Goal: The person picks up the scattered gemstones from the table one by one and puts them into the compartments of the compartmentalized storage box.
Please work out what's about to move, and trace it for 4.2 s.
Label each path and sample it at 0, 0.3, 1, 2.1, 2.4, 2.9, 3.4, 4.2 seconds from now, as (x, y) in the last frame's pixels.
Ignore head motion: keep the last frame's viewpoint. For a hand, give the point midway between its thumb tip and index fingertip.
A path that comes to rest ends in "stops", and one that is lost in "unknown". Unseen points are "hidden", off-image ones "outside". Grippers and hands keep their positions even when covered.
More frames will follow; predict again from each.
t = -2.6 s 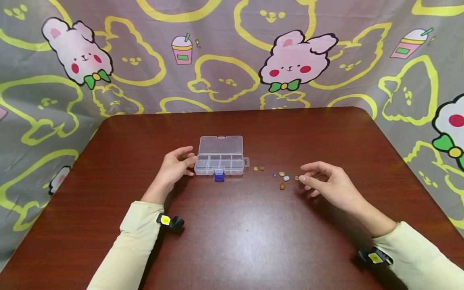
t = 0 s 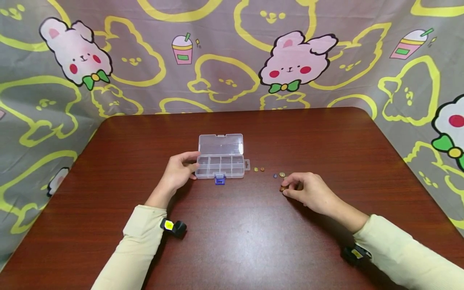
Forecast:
amber gemstone: (282, 188) (282, 189) (282, 192) (267, 182) (261, 177) (249, 169) (239, 165) (222, 161)
right hand: (284, 191) (285, 191) (285, 194) (269, 184) (261, 180) (248, 171) (240, 167) (222, 164)

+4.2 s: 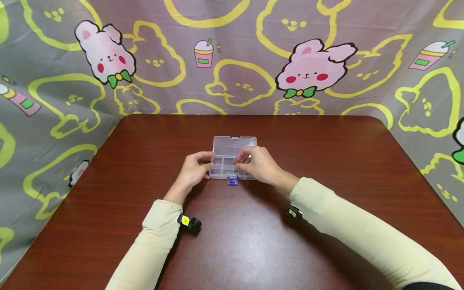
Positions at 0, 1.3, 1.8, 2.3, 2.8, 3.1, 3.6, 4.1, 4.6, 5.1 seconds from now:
amber gemstone: (236, 162) (214, 160) (214, 160) (217, 163) stops
right hand: (237, 165) (215, 159) (215, 159) (221, 159) (237, 164) (253, 167) (282, 175) (298, 181) (302, 183) (301, 185)

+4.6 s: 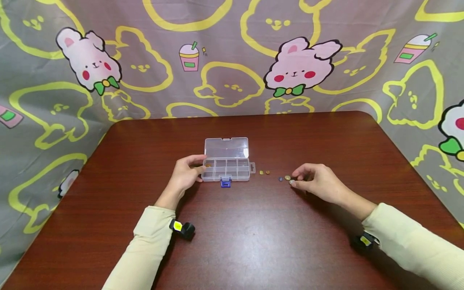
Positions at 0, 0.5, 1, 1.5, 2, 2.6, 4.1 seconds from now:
white gemstone: (292, 182) (292, 183) (292, 182) (293, 183) (291, 181) (282, 179) (247, 164)
right hand: (293, 182) (292, 184) (292, 184) (292, 184) (291, 183) (281, 181) (246, 166)

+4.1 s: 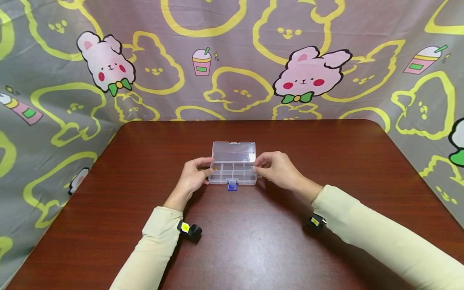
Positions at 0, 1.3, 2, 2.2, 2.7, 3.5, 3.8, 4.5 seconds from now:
white gemstone: (255, 168) (233, 165) (227, 164) stops
right hand: (254, 169) (231, 165) (226, 165) (225, 166) (224, 167) (230, 167) (237, 168) (260, 176)

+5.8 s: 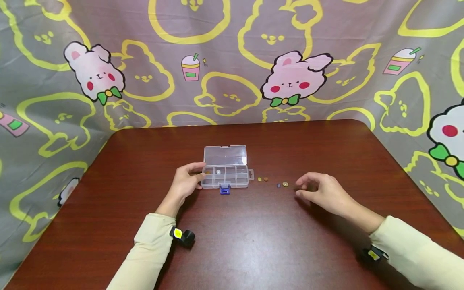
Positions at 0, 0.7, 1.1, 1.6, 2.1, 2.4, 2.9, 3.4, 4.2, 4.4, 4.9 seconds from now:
dark green gemstone: hidden (305, 187) (305, 187) (305, 187) (305, 186) (304, 187) (305, 186) (304, 186) (296, 181) (292, 180) (280, 178)
right hand: (298, 191) (304, 192) (303, 189) (304, 189) (305, 189) (305, 189) (306, 189) (306, 188) (297, 183) (293, 182) (281, 179)

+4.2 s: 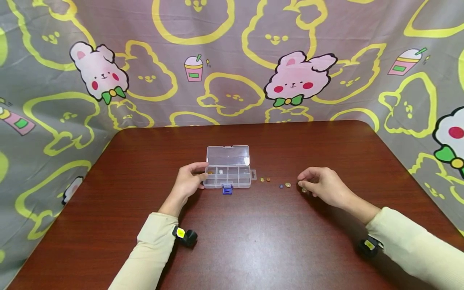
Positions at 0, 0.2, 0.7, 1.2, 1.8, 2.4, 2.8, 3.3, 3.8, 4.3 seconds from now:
dark green gemstone: (299, 181) (294, 180) (283, 178) (270, 176) (256, 173) (242, 169) (233, 169) stops
right hand: (300, 184) (296, 183) (284, 180) (271, 178) (257, 176) (243, 171) (233, 170) (231, 169) (234, 168) (246, 170)

